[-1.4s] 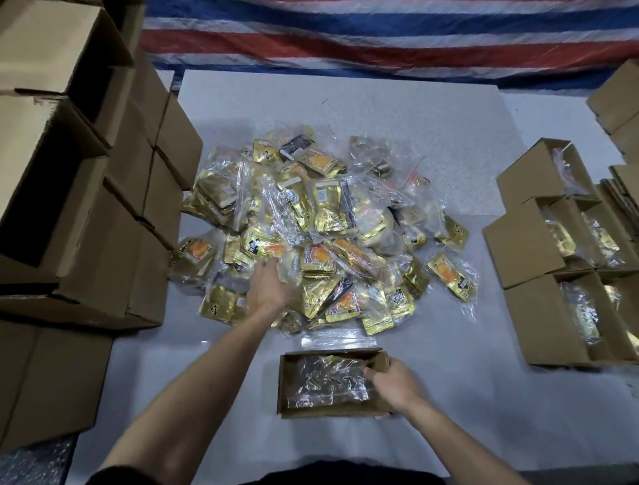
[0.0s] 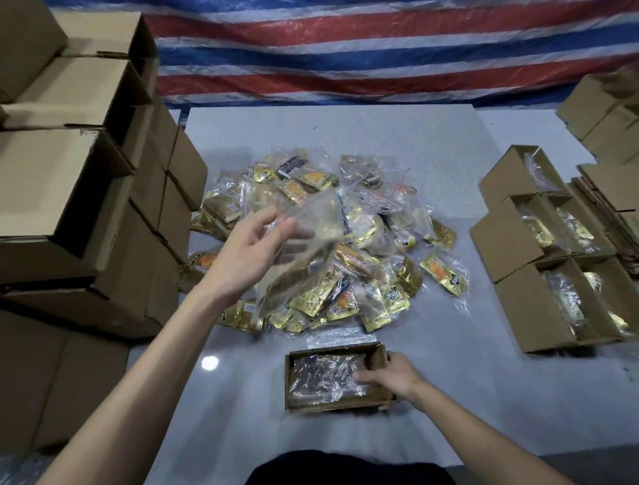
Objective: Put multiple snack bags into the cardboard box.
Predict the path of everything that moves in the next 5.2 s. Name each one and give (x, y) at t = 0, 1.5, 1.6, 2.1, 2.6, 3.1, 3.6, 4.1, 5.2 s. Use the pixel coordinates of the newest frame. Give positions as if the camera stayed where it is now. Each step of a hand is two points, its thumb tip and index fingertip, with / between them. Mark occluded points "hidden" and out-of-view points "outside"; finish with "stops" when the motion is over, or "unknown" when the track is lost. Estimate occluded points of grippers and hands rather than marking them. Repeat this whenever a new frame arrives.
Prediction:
small open cardboard box: (337, 377) (336, 384) (337, 380) (336, 376) (338, 372) (342, 378) (338, 376) (349, 376) (482, 202)
clear bag of gold snack packets: (298, 258) (345, 383) (342, 383) (338, 378) (350, 372) (356, 376) (350, 380) (361, 375) (510, 181)
left hand: (295, 218)/(291, 236) (335, 339)/(327, 352) (336, 345)/(325, 357) (326, 345)/(319, 357) (338, 375)/(332, 361) (349, 371)/(338, 378) (318, 383)/(319, 378) (361, 399)/(340, 390) (483, 195)/(482, 219)
right hand: (351, 378)/(364, 374) (373, 368)/(366, 361) (369, 361)/(363, 356) (373, 362)/(369, 359) (373, 357)/(368, 359) (374, 351)/(371, 356) (368, 380)/(374, 376) (393, 376)/(395, 378) (512, 232)/(498, 233)

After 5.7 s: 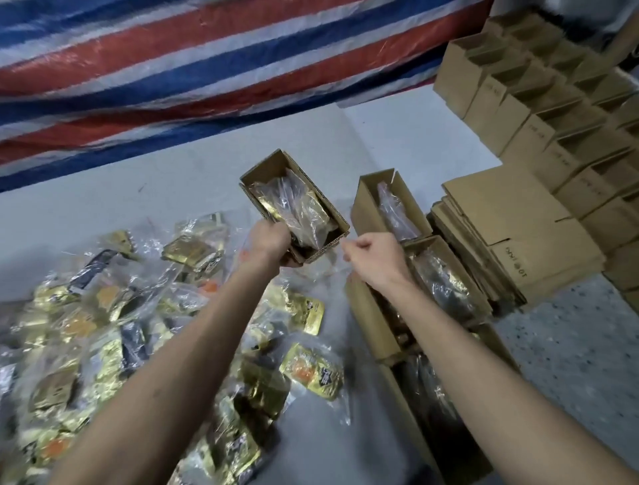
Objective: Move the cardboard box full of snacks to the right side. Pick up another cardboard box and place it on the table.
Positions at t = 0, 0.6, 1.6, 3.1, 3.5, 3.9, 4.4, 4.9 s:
small open cardboard box: (295, 210) (342, 219) (343, 232) hidden hidden hidden hidden hidden
clear bag of gold snack packets: (297, 208) (342, 213) (348, 228) stops
left hand: (282, 240)/(298, 242) (331, 228)/(335, 236) (297, 297)/(302, 301) unknown
right hand: (343, 241)/(345, 257) (388, 236)/(387, 225) (347, 262)/(339, 251) outside outside outside outside outside

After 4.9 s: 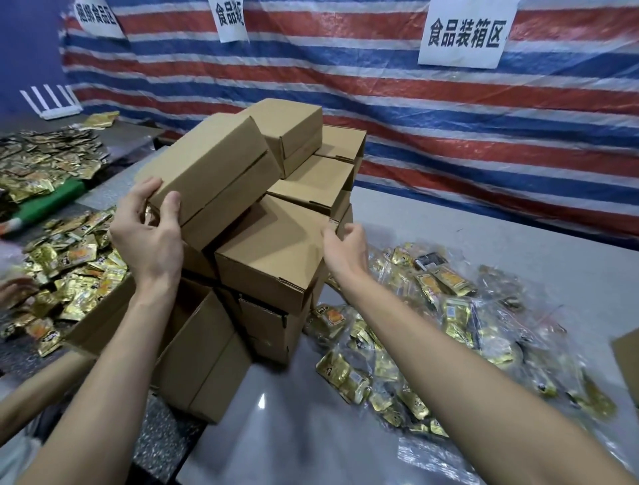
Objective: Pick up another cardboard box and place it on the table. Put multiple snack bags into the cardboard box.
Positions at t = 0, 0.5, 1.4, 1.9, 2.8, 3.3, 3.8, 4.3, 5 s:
small open cardboard box: (208, 180) (381, 196) (456, 447) outside (446, 484) (441, 484) stops
clear bag of gold and black snack packets: (460, 322) (460, 322) (460, 322) (460, 322) (463, 322) (468, 330) (436, 351) (436, 359) (441, 409)
left hand: (172, 190)/(161, 177) (340, 240)/(334, 216) (417, 413)/(404, 406) (403, 484)/(401, 467) (469, 327)/(437, 318) (450, 328)/(453, 336) (436, 344)/(417, 353) (428, 343)/(417, 339) (467, 384)/(448, 390)
right hand: (325, 227)/(344, 224) (476, 193)/(422, 210) outside/(503, 437) outside outside/(487, 476) outside/(477, 477) outside/(479, 469) outside/(477, 469) outside/(473, 468)

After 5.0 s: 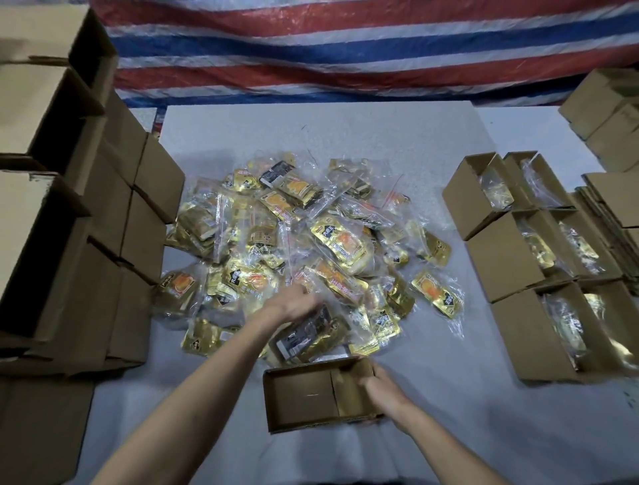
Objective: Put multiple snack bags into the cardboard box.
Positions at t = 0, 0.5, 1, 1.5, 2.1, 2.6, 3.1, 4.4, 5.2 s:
small open cardboard box: (321, 394) (318, 399) (317, 399) (317, 415) (319, 403) (316, 405) (317, 401) (318, 391) (320, 398)
clear bag of gold and black snack packets: (310, 330) (315, 344) (323, 385) (321, 414) (318, 412) (303, 419) (319, 419) (314, 398) (315, 411)
clear bag of gold and orange snack packets: (340, 241) (340, 241) (340, 241) (340, 241) (340, 241) (340, 241) (340, 241) (342, 237) (308, 258)
left hand: (323, 297)/(313, 308) (329, 304)/(329, 314) (295, 340)/(306, 351) (292, 363)/(297, 368) (280, 379)/(280, 387) (343, 414)/(338, 404) (326, 386)/(327, 398) (310, 249)/(308, 250) (294, 237)/(292, 247)
right hand: (360, 383)/(349, 364) (357, 383)/(346, 370) (349, 383)/(344, 375) (348, 378)/(339, 382) (351, 383)/(349, 373) (347, 380)/(345, 385) (350, 371)/(350, 367) (341, 397)/(355, 359) (342, 405)/(355, 364)

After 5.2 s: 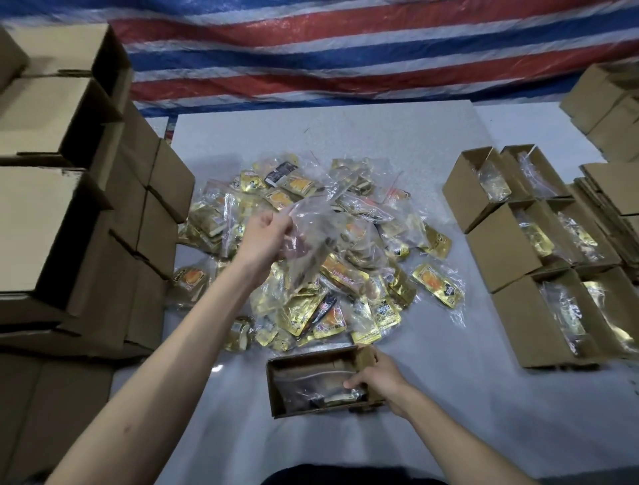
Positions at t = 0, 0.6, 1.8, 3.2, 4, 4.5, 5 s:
small open cardboard box: (323, 381) (326, 389) (329, 385) (324, 386) (317, 390) stops
clear bag of gold and black snack packets: (318, 390) (319, 403) (318, 407) hidden hidden hidden hidden
clear bag of gold and orange snack packets: (308, 243) (330, 361) (331, 380) (336, 385) (327, 389) (322, 392) (323, 391)
left hand: (295, 224)/(293, 233) (329, 322)/(336, 328) (316, 365)/(322, 370) (327, 373)/(315, 367) (309, 406)/(298, 382) (293, 391)/(288, 383) (294, 390)/(292, 375)
right hand: (344, 386)/(357, 350) (348, 394)/(351, 366) (354, 364)/(362, 351) (339, 381)/(350, 363) (345, 361)/(366, 341) (324, 413)/(325, 381) (338, 406)/(347, 394)

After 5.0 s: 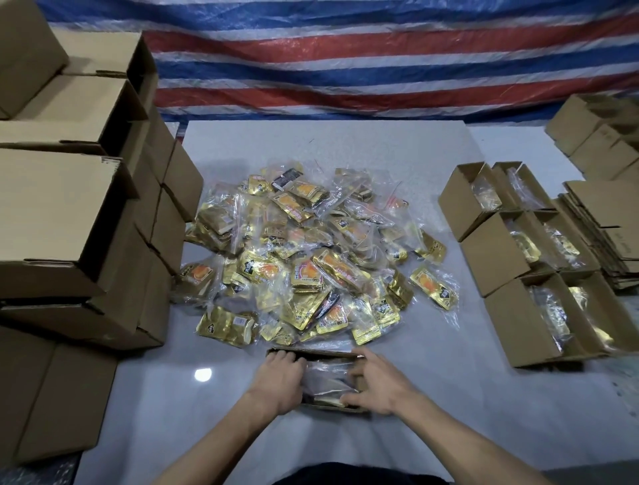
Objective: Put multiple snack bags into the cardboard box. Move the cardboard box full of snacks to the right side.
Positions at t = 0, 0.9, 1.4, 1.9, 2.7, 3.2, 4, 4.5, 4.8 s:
small open cardboard box: (318, 380) (415, 404) (463, 320) (459, 163) (479, 126) (487, 153) (483, 154) (486, 145) (486, 145)
clear bag of gold and orange snack packets: (326, 381) (414, 400) (468, 316) (469, 157) (482, 120) (488, 147) (489, 149) (494, 139) (494, 139)
left hand: (299, 379)/(297, 366) (368, 391)/(389, 374) (434, 280)/(453, 271) (465, 139)/(450, 117) (478, 113)/(476, 120) (485, 139)/(465, 149) (456, 167)/(443, 184) (444, 162)/(438, 166) (375, 196)/(368, 202)
right hand: (342, 394)/(350, 384) (456, 419)/(454, 416) (505, 351)/(506, 349) (491, 186)/(486, 184) (504, 129)/(509, 133) (508, 165)/(510, 165) (511, 156)/(514, 156) (469, 183)/(480, 172) (413, 205)/(429, 201)

